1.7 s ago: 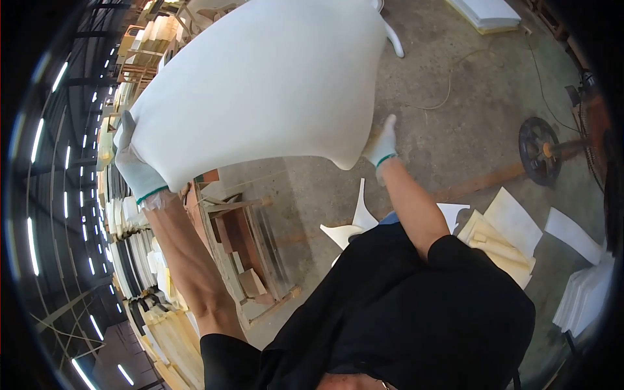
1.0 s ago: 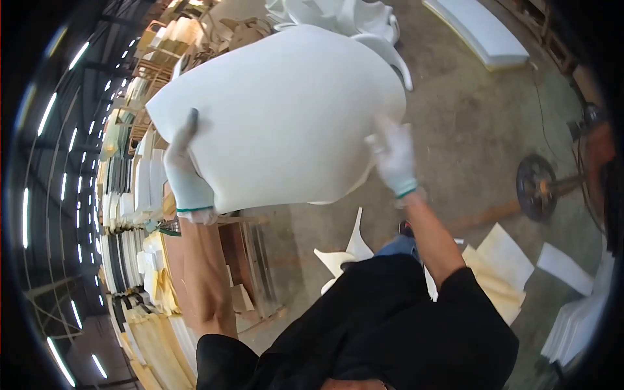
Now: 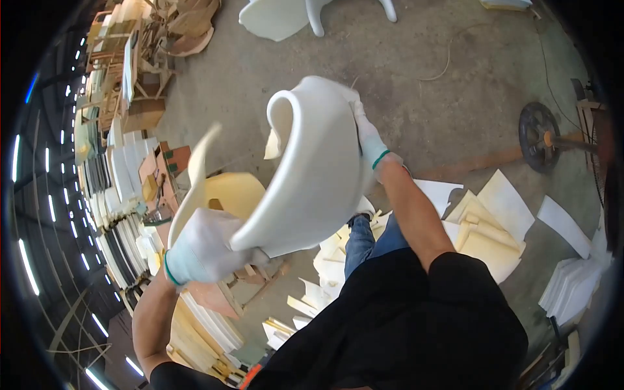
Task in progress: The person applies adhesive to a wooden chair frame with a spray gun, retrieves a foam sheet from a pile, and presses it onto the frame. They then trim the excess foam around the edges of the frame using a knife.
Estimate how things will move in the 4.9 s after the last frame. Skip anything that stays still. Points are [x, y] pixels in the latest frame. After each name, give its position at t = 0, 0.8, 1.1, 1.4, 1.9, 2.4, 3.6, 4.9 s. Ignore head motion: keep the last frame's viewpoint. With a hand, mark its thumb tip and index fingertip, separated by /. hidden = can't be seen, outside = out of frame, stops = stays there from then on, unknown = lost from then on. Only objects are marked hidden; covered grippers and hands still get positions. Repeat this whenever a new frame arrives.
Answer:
curved wooden chair frame with white foam: [302, 171] [290, 281] [272, 289] [265, 278] [190, 297] [152, 331] [173, 274] [167, 296]
left hand: [249, 255]/[255, 247] [227, 311]/[228, 296] [206, 314]/[205, 303] [192, 314]/[192, 313] [148, 341]/[148, 339] [163, 367]/[160, 366] [183, 314]/[182, 313] [181, 271]/[185, 270]
right hand: [363, 102]/[351, 110] [342, 143]/[335, 155] [320, 148]/[320, 156] [293, 177]/[297, 181] [227, 230]/[227, 227] [150, 259]/[145, 249] [171, 284]/[170, 280] [133, 303]/[133, 303]

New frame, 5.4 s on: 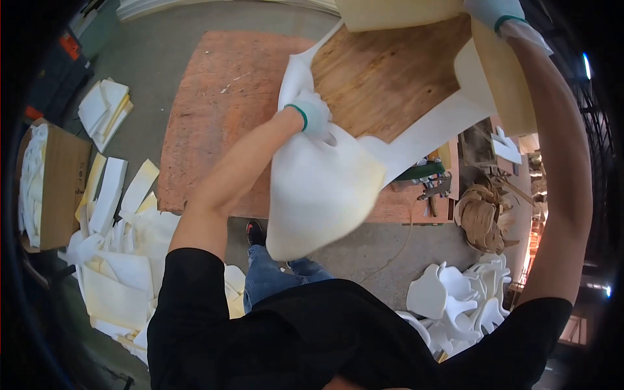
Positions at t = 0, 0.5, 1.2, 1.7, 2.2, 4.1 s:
curved wooden chair frame with white foam: [385, 83] [394, 106] [368, 83] [357, 93] [372, 87] hidden
left hand: [326, 141]/[318, 122] [184, 90]/[191, 74] [217, 172]/[176, 185] [222, 173]/[193, 184] [176, 134]/[162, 139] unknown
right hand: [474, 2]/[479, 2] [469, 31]/[472, 29] [467, 5]/[467, 1] [464, 25]/[465, 23] [468, 28]/[468, 21] unknown

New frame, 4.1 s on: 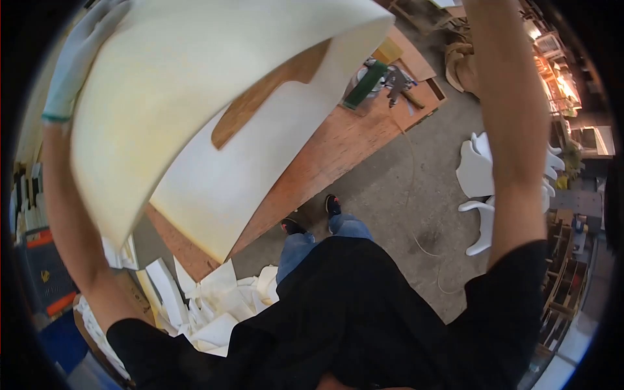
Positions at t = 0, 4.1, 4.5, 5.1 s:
curved wooden chair frame with white foam: hidden [249, 124] [236, 121] [239, 73]
long knife with wooden handle: hidden [404, 235] outside outside

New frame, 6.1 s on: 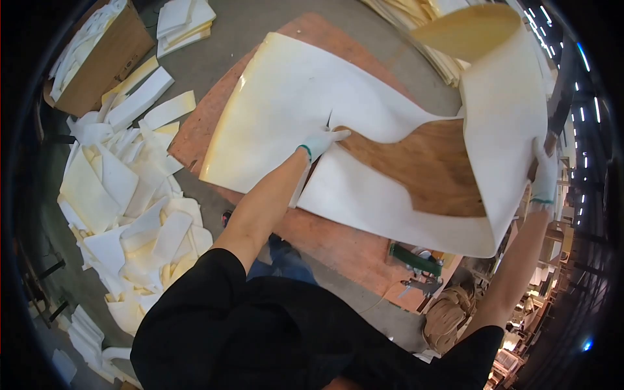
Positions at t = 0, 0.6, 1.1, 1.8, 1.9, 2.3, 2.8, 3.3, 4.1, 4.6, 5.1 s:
curved wooden chair frame with white foam: [439, 166] [418, 163] [332, 128] [332, 140] [330, 124] [336, 126] [353, 142] [387, 141] [388, 138] [391, 140] [356, 147]
long knife with wooden handle: [557, 112] [529, 209] [527, 190] [437, 216] [428, 199] [419, 179] [410, 188] [407, 164] [408, 151] [415, 134] [373, 234]
left hand: [350, 134]/[334, 133] [350, 65]/[351, 59] [506, 90]/[509, 61] [503, 54]/[522, 39] [495, 13]/[524, 14] [547, 158]/[565, 165] [545, 253]/[559, 243] [551, 214]/[555, 188] [550, 192]/[552, 173] [545, 202]/[548, 190] [540, 232]/[545, 223]
right hand: [538, 137]/[539, 129] [536, 199]/[542, 194] [485, 200]/[490, 196] [383, 252]/[386, 252] [381, 240]/[387, 241] [370, 219]/[374, 222] [385, 207]/[386, 208] [387, 204]/[398, 197] [394, 188]/[403, 180] [403, 172]/[411, 161] [347, 281]/[361, 270]

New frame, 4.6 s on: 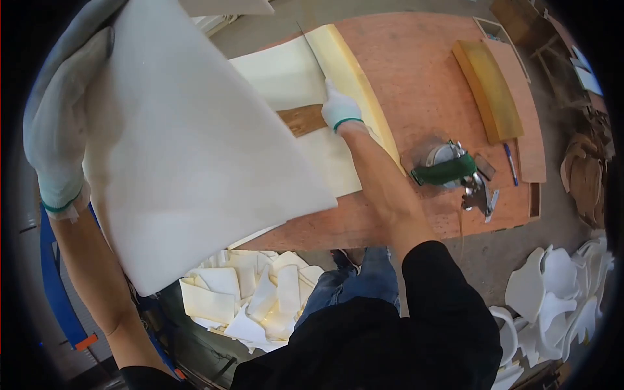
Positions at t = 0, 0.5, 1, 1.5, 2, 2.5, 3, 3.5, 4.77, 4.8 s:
curved wooden chair frame with white foam: [205, 146] [215, 170] [217, 160] [190, 162] [188, 172] [191, 171] [194, 176] [194, 176] [180, 202] [182, 204]
long knife with wooden handle: [315, 58] [364, 178] [459, 326] [497, 88] [500, 82] stops
narrow yellowed foam strip: [356, 88] [356, 88] [356, 88] [356, 88] [362, 89] [373, 84] [362, 89] [275, 236] hidden hidden
left hand: [93, 52]/outside [71, 116]/[105, 23] [83, 102]/[75, 74] [81, 188]/[75, 180] [93, 217]/[88, 209] [116, 230]/[108, 223] [215, 283]/[207, 277] [244, 306]/[242, 296] [217, 288]/[214, 284] [218, 284]/[214, 279]
right hand: [331, 101]/[332, 83] [375, 255]/[382, 233] [418, 365]/[439, 361] [508, 153]/[517, 134] [347, 159]/[369, 123] [363, 151]/[377, 126] [346, 167]/[345, 142] [252, 309]/[242, 299] [114, 220]/[111, 210] [111, 219]/[109, 206]

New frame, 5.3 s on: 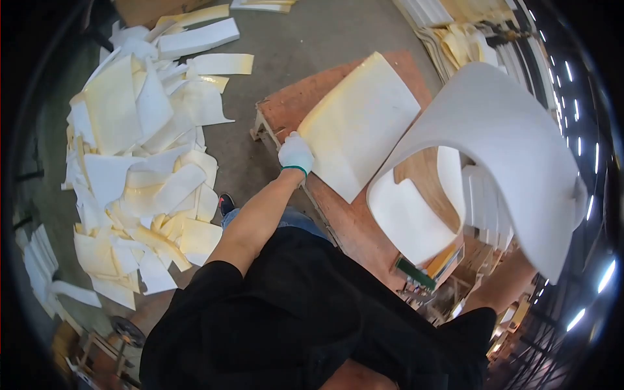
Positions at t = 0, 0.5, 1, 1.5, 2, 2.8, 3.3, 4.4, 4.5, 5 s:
curved wooden chair frame with white foam: [458, 175] [415, 202] [318, 200] [140, 344] [140, 344] [140, 344] [140, 344] [409, 201] [405, 199] [328, 149]
wide foam offcut with yellow edge: [358, 127] [238, 167] [137, 357] [135, 383] [97, 361] [63, 298] [89, 309] hidden hidden hidden
left hand: [309, 152]/[295, 138] [201, 167]/[194, 155] [134, 341]/[127, 337] [136, 377]/[134, 374] [105, 361]/[104, 360] [87, 282]/[79, 273] [158, 299]/[154, 282] [349, 28]/[340, 41] [335, 29]/[328, 42] [238, 70]/[243, 77]
right hand: [572, 177]/[561, 162] [527, 150]/[527, 141] [409, 69]/[412, 39] [125, 333]/[108, 318] [104, 352]/[98, 344] [184, 383]/[188, 384] [215, 369]/[219, 366] [418, 241]/[411, 229] [411, 241]/[404, 231] [391, 288]/[387, 284]

